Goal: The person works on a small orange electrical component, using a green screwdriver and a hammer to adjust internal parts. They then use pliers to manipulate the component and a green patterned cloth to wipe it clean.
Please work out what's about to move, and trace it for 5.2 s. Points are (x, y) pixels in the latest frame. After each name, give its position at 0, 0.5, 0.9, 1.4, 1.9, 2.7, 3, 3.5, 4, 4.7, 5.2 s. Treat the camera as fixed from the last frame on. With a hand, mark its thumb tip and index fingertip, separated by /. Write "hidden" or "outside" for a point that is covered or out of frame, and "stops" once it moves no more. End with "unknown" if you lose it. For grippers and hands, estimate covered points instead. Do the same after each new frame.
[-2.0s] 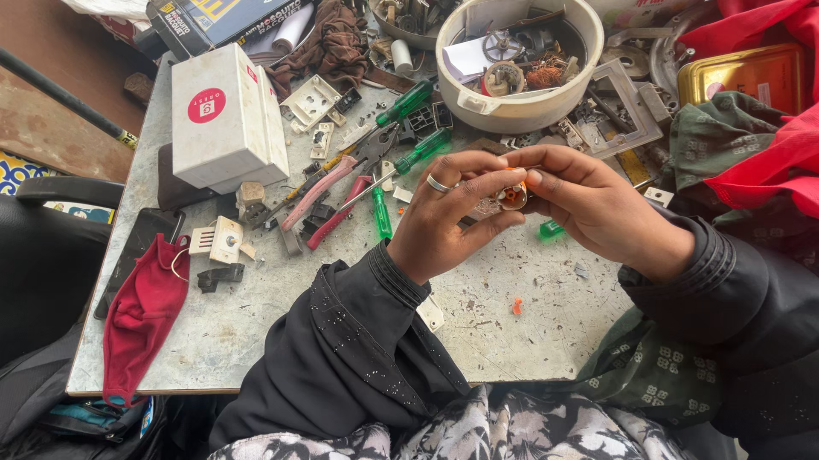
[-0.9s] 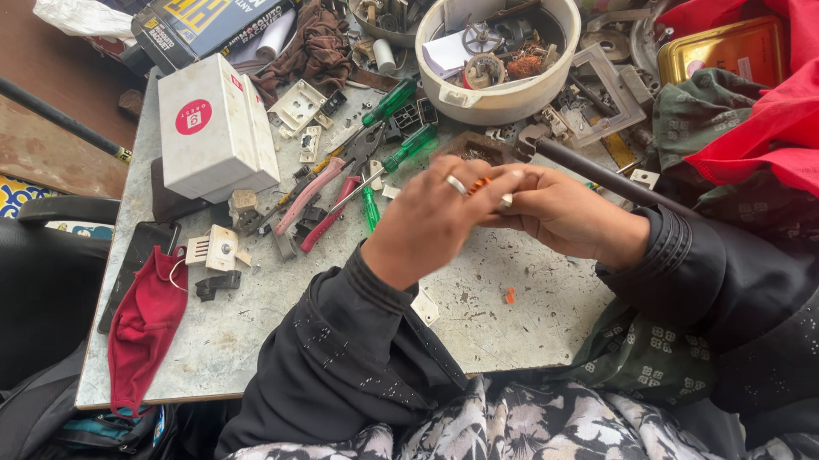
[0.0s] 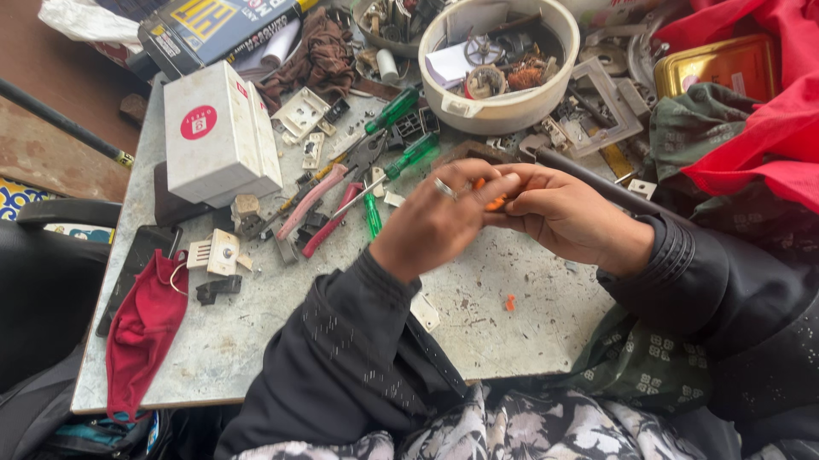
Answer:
small orange electrical component: (491, 195) (459, 159) (454, 161) (493, 197) (487, 192) (478, 180) (482, 186) (486, 182) (488, 182) (488, 183) (492, 190)
small green screwdriver: (371, 211) (371, 211) (371, 211) (371, 211) (371, 211) (371, 211) (371, 211) (371, 211) (371, 211) (367, 226) (395, 219)
left hand: (488, 217)/(518, 177) (452, 167)/(451, 138) (433, 159)/(446, 144) (499, 213)/(496, 180) (474, 206)/(492, 174) (474, 201)/(477, 145) (473, 204)/(475, 141) (395, 173)/(386, 132) (351, 196)/(374, 192) (356, 205)/(375, 200) (372, 203)/(385, 196)
right hand: (509, 204)/(476, 178) (510, 203)/(476, 176) (506, 199)/(478, 176) (515, 181)/(494, 176) (533, 161)/(524, 129) (509, 198)/(493, 168) (496, 208)/(478, 165) (501, 202)/(482, 165) (498, 201)/(487, 169) (499, 203)/(485, 169) (557, 146)/(544, 110)

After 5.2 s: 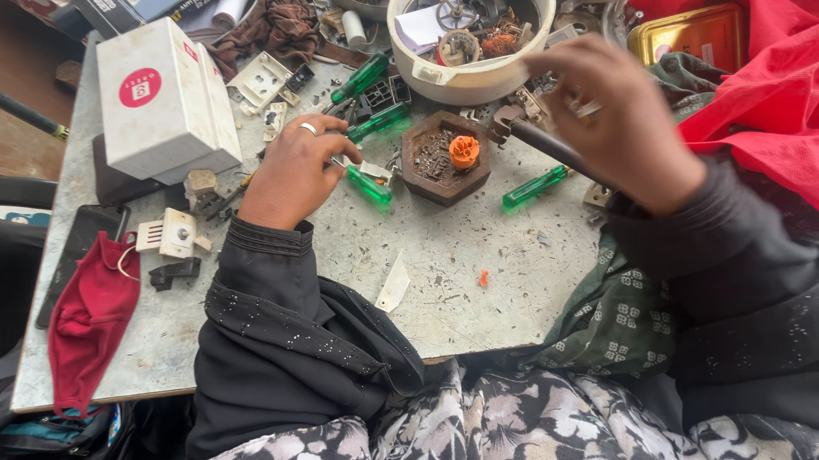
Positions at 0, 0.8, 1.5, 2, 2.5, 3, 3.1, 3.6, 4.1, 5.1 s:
green screwdriver with yellow collar: (558, 175) (546, 167) (495, 146) (455, 178) (491, 145) (498, 176) (496, 188) (488, 176) (479, 174) (392, 121)
left hand: (340, 169)/(354, 162) (439, 169)/(433, 122) (433, 167)/(434, 149) (415, 155)/(435, 146) (454, 173)/(470, 143) (461, 192)/(473, 167) (467, 200)/(472, 180) (458, 188)/(473, 161) (455, 184)/(464, 165) (400, 132)/(416, 131)
right hand: (534, 107)/(522, 67) (561, 162)/(550, 126) (550, 130)/(545, 117) (492, 194)/(466, 195) (526, 166)/(507, 127) (534, 187)/(516, 163) (530, 198)/(519, 176) (520, 192)/(523, 161) (524, 159)/(526, 147) (505, 137)/(498, 97)

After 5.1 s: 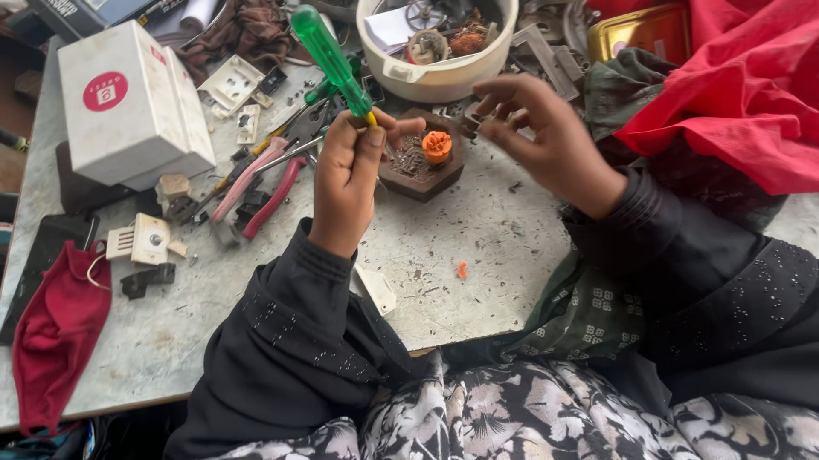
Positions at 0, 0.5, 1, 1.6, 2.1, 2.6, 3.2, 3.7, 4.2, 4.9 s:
small orange electrical component: (436, 146) (436, 152) (440, 156) (447, 155) (452, 150) (452, 149) (450, 152) (457, 153) stops
green screwdriver with yellow collar: (369, 118) (425, 92) (426, 107) (440, 110) (446, 105) (444, 95) (449, 96) stops
dark claw hammer: (493, 132) (493, 132) (493, 132) (493, 132) (493, 132) (493, 132) (493, 132) (544, 150) outside outside
left hand: (377, 128)/(392, 127) (433, 103)/(444, 94) (432, 115)/(445, 108) (444, 121)/(447, 95) (451, 108)/(457, 87) (448, 108)/(454, 98) (454, 107)/(461, 97) stops
right hand: (477, 130)/(469, 92) (446, 171)/(445, 140) (449, 175)/(447, 135) (444, 176)/(444, 121) (451, 171)/(448, 116) (472, 164)/(469, 117) (451, 175)/(460, 145) (545, 172)/(546, 139) (623, 51)/outside outside

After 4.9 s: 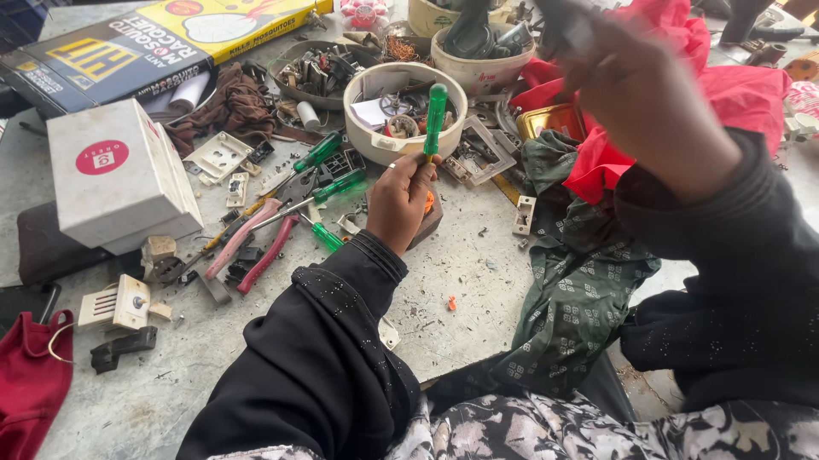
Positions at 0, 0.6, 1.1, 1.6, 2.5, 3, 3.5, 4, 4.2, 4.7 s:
small orange electrical component: (429, 202) (429, 202) (429, 202) (429, 202) (429, 202) (433, 207) (438, 195) (423, 179) (424, 178) (399, 190)
green screwdriver with yellow collar: (429, 157) (425, 164) (419, 168) (420, 166) (389, 165) (379, 168) (371, 155) (382, 159) (388, 159) (354, 136)
dark claw hammer: (572, 32) (518, 82) (533, 54) (525, 78) (470, 187) (504, 198) stops
left hand: (430, 168)/(435, 157) (436, 172)/(438, 161) (437, 170)/(441, 161) (437, 170)/(441, 162) (415, 162)/(424, 160) (415, 158)/(422, 160) (404, 152)/(416, 148) (408, 153)/(417, 148) (417, 153)/(422, 150) (360, 147)/(364, 140)
right hand: (567, 72)/(557, 60) (532, 120)/(522, 51) (555, 96)/(562, 27) (539, 113)/(541, 42) (469, 177)/(471, 132) (442, 215)/(429, 189) (438, 217)/(430, 162) (446, 188)/(444, 160) (440, 216)/(431, 181) (427, 221)/(415, 197)

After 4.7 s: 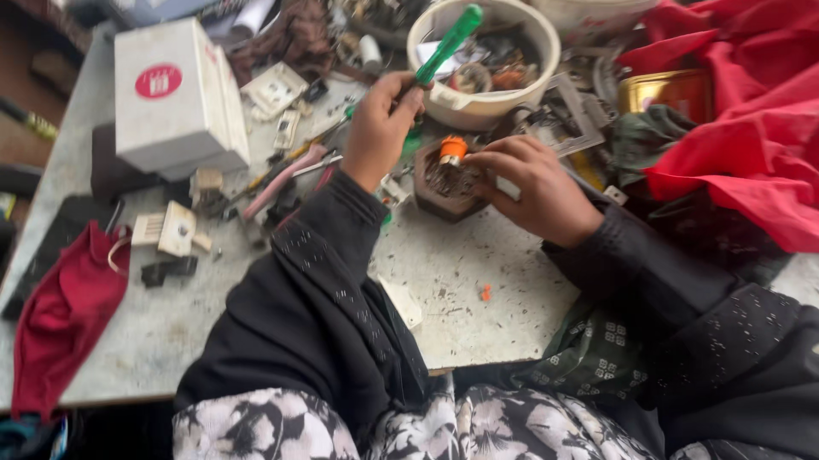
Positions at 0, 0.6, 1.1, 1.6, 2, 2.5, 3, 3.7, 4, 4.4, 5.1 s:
small orange electrical component: (452, 151) (449, 152) (471, 163) (476, 160) (474, 159) (473, 157) (472, 151) (481, 161) stops
green screwdriver with yellow collar: (421, 80) (376, 99) (361, 103) stops
large green screwdriver: (377, 144) (377, 144) (385, 117) (371, 25) (438, 58) (465, 75) (479, 75) (500, 71) (517, 73) (507, 77) (505, 77)
dark claw hammer: (582, 185) (582, 185) (582, 185) (582, 185) (582, 185) (582, 185) (582, 185) (573, 132) outside outside outside
left hand: (418, 96)/(424, 88) (370, 109)/(363, 95) (402, 117)/(392, 100) (387, 33)/(365, 6) (440, 50)/(424, 23) (476, 78)/(463, 48) (492, 84)/(500, 57) (502, 88)/(514, 62) (516, 93)/(532, 72) (510, 93)/(529, 75) (500, 91)/(524, 76)
right hand: (477, 189)/(468, 161) (466, 186)/(453, 159) (484, 182)/(477, 153) (474, 184)/(468, 139) (476, 182)/(472, 142) (468, 181)/(480, 146) (471, 175)/(479, 143) (558, 150)/(561, 114) (744, 46)/outside outside (682, 33)/(678, 14)

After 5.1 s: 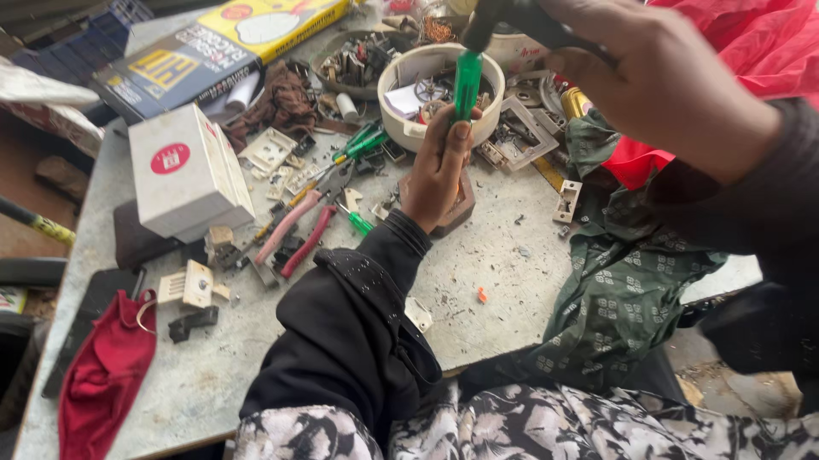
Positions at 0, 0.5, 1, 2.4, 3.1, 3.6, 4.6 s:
large green screwdriver: (463, 115) (448, 117) (441, 131) (446, 118) (437, 112) (443, 115) (456, 116)
dark claw hammer: (557, 32) (497, 165) (559, 170) (559, 170) (559, 170) (559, 170) (572, 46)
left hand: (460, 126)/(477, 112) (445, 126)/(464, 113) (427, 127)/(451, 115) (435, 121)/(458, 117) (427, 115)/(453, 107) (434, 116)/(458, 110) (449, 126)/(470, 115)
right hand: (586, 66)/(580, 54) (507, 183)/(489, 149) (459, 203)/(449, 170) (461, 198)/(446, 167) (459, 195)/(448, 168) (464, 193)/(459, 144) (633, 53)/(632, 15)

